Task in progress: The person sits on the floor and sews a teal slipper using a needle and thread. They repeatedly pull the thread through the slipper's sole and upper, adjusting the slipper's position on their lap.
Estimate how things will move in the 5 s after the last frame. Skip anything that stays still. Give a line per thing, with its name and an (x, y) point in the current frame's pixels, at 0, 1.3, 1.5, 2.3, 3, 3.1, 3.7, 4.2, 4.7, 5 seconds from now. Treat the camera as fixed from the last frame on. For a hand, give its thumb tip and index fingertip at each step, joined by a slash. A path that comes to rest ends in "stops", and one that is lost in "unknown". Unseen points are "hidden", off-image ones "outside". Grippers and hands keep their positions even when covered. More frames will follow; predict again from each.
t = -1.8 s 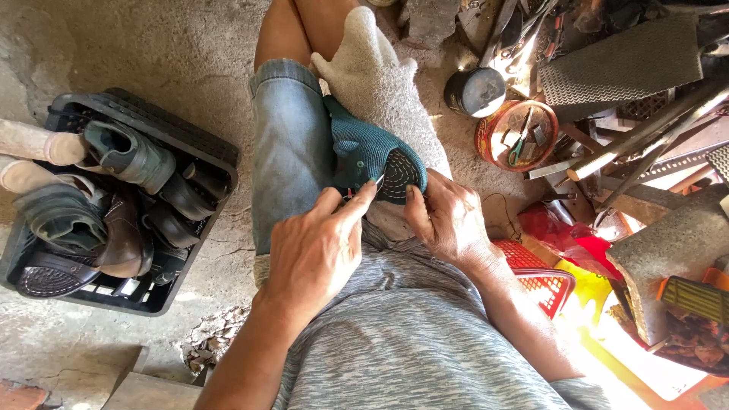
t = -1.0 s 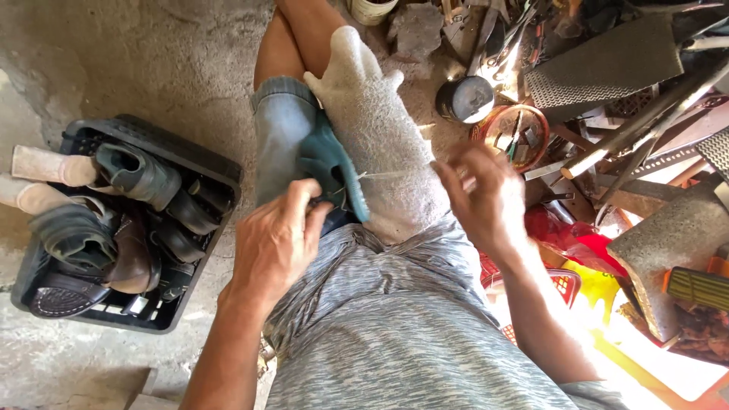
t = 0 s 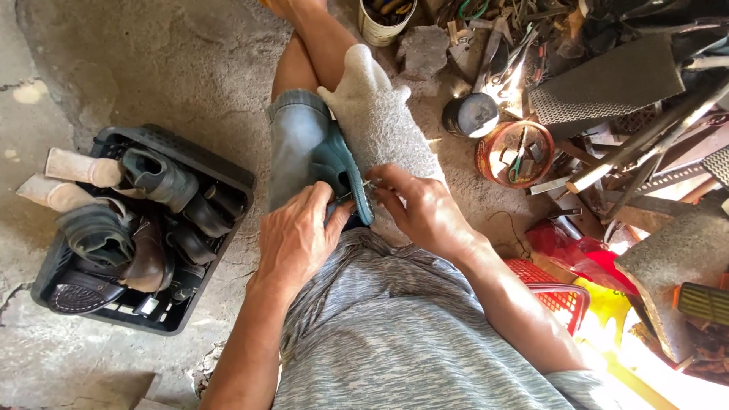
teal slipper: (342, 175) (340, 177) (345, 179) (355, 173) (363, 171) (363, 170) (363, 173) (359, 173) stops
sewing awl needle: (341, 199) (339, 219) (348, 238) (361, 215) (357, 213) (361, 212) (366, 211) (350, 214) (291, 234) (354, 203)
white thread: (369, 184) (338, 213) (344, 226) (369, 202) (366, 200) (368, 200) (373, 200) (425, 179) (316, 199) (358, 199)
left hand: (355, 204)/(328, 210) (351, 234)/(351, 239) (365, 249)/(360, 260) (362, 219)/(356, 215) (366, 211)/(359, 213) (370, 212)/(361, 212) (376, 213)/(369, 218) (355, 230)/(352, 228) (309, 226)/(295, 199) (356, 208)/(348, 198)
right hand: (377, 194)/(367, 172) (365, 219)/(375, 193) (374, 212)/(386, 214) (381, 208)/(398, 215) (392, 203)/(403, 212) (389, 207)/(405, 212) (381, 214)/(400, 210) (471, 178)/(479, 171) (404, 202)/(409, 216) (402, 216)/(390, 177)

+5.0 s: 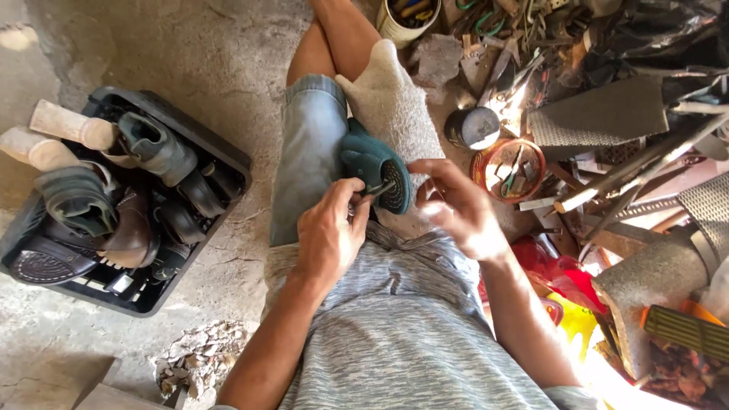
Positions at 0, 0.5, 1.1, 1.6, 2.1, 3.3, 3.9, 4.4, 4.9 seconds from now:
teal slipper: (376, 166) (381, 165) (387, 165) (391, 165) (401, 154) (401, 158) (388, 158) (384, 158) (365, 175)
sewing awl needle: (369, 195) (375, 199) (396, 212) (396, 208) (398, 191) (395, 182) (389, 178) (386, 177) (358, 195)
white thread: (382, 189) (387, 192) (339, 192) (347, 189) (394, 178) (394, 178) hidden hidden hidden
left hand: (371, 200)/(365, 189) (385, 199)/(374, 191) (396, 205)/(401, 188) (395, 199)/(401, 193) (382, 231)/(390, 200) (380, 210)/(394, 189) (371, 188)/(388, 184) (370, 190)/(386, 183) (357, 204)/(363, 194)
right hand: (424, 211)/(412, 171) (409, 202)/(419, 199) (417, 200)/(421, 200) (418, 201)/(431, 208) (438, 166)/(431, 191) (432, 176)/(427, 197) (406, 191)/(422, 198) (402, 191)/(418, 198) (380, 218)/(403, 213)

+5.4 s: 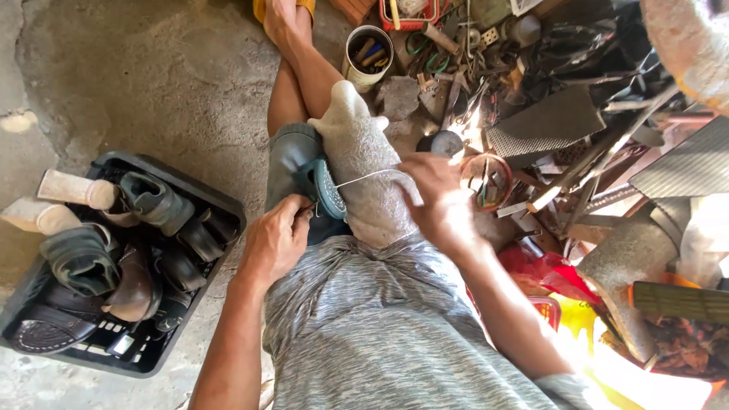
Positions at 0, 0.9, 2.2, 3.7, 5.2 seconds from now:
teal slipper: (322, 191) (334, 178) (349, 183) (344, 187) (359, 188)
sewing awl needle: (310, 208) (329, 195) (302, 227) (335, 224) (349, 217)
white thread: (367, 177) (358, 169) (376, 173) (343, 208) (421, 189)
left hand: (306, 215)/(307, 214) (329, 196)/(319, 207) (326, 231)/(284, 249) (347, 236)/(341, 238) (352, 226)/(352, 225)
right hand: (396, 184)/(394, 165) (365, 187)/(357, 179) (377, 199)/(367, 199) (385, 214)/(372, 188) (479, 189)/(466, 187)

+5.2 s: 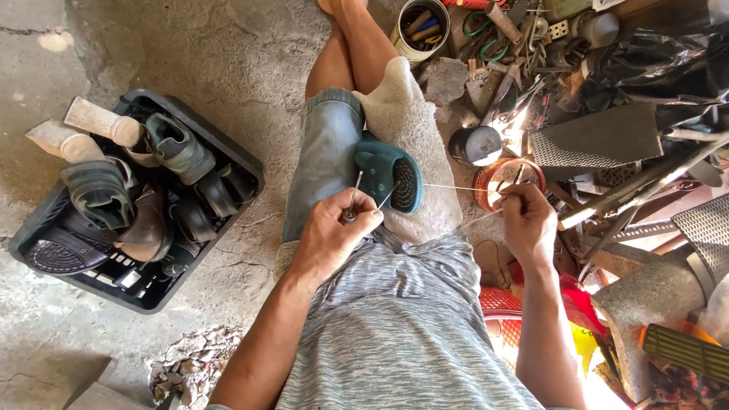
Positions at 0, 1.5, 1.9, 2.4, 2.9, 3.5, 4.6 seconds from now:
teal slipper: (387, 173) (396, 171) (398, 171) (401, 182) (431, 226) (373, 194) (513, 189)
sewing awl needle: (376, 206) (394, 200) (397, 203) (394, 201) (397, 242) (328, 204) (397, 170)
white thread: (453, 188) (411, 195) (411, 197) hidden hidden hidden (546, 221)
left hand: (377, 216)/(377, 216) (396, 203)/(392, 204) (399, 202)/(396, 202) (392, 204)/(391, 209) (383, 227)/(420, 211) (364, 204)/(346, 166) (372, 206)/(382, 177)
right hand: (515, 199)/(501, 194) (423, 198)/(421, 209) (421, 201)/(431, 223) (425, 208)/(442, 220) (448, 202)/(485, 212) (429, 163)/(406, 170) (494, 224)/(543, 164)

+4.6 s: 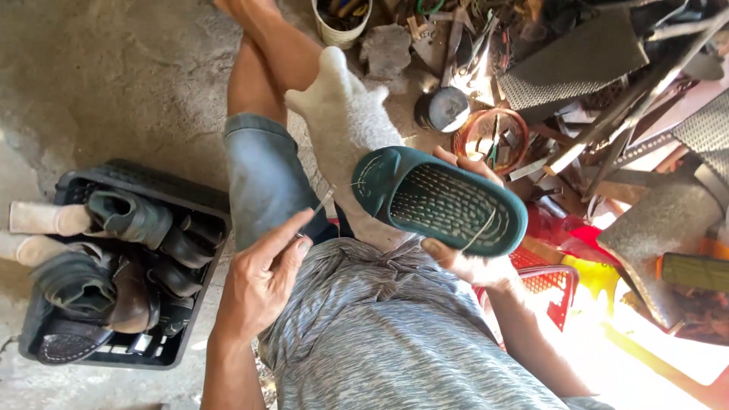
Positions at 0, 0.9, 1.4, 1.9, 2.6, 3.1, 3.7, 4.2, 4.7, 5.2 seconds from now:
teal slipper: (439, 200) (449, 169) (434, 189) (446, 183) (490, 239) (505, 339) (550, 388) (557, 319) (550, 299) (557, 297)
sewing awl needle: (321, 203) (366, 186) (341, 210) (348, 198) (428, 306) outside outside (515, 379) (508, 313) (468, 273)
white thread: (481, 230) (511, 172) (460, 211) (467, 198) (417, 232) (426, 335) (459, 348) (464, 263) (467, 236) (470, 203)
left hand: (303, 250)/(308, 215) (337, 213)/(354, 188) (337, 220)/(340, 205) (340, 209)/(345, 197) (378, 351)/(403, 321) outside outside (441, 390)/(473, 377) (457, 314)/(438, 315) (429, 294)/(457, 278)
right hand: (428, 245)/(465, 164) (467, 176)/(467, 162) (430, 205)/(440, 152) (447, 193)/(457, 150) (537, 219)/(510, 203) (566, 326)/(532, 300) (624, 382)/(587, 355) (624, 308)/(595, 301) (614, 292)/(593, 282) (589, 326)/(608, 258)

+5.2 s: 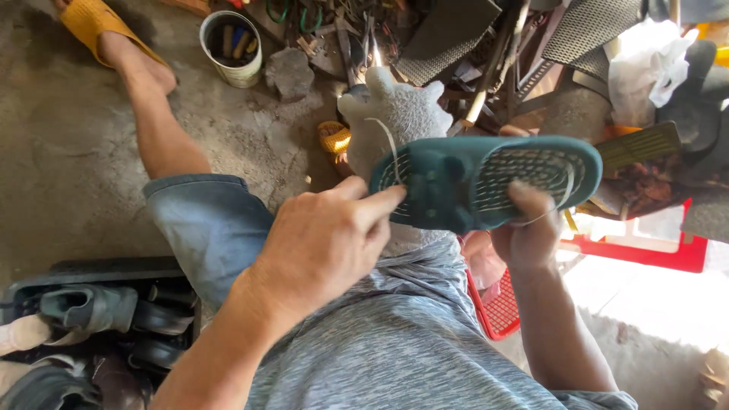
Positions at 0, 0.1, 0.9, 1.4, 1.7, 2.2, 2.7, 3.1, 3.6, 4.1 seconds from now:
teal slipper: (483, 182) (465, 196) (489, 199) (368, 224) (351, 231) (369, 217) (373, 197) (370, 200) (363, 205) (361, 196)
sewing awl needle: (404, 188) (388, 195) hidden hidden hidden hidden hidden hidden (315, 190) (296, 197)
white thread: (388, 139) (381, 162) (544, 210) (483, 188) (433, 229) (444, 143) (376, 162) (453, 158) (361, 179) (351, 171)
left hand: (381, 218)/(399, 198) (366, 216)/(387, 200) (407, 195)/(416, 205) (303, 209)/(311, 218) (297, 210)/(315, 195) (309, 189)/(334, 178) (332, 166)/(335, 170) (338, 176)/(343, 172) (330, 198)/(295, 198) (321, 200)/(270, 205)
right hand: (511, 189)/(505, 137) (475, 206)/(484, 145) (489, 221)/(499, 175) (404, 245)/(393, 213) (424, 219)/(399, 208) (380, 181)/(369, 161) (394, 179)/(383, 166) (376, 191)/(358, 169) (373, 198)/(359, 156) (379, 187)/(359, 173)

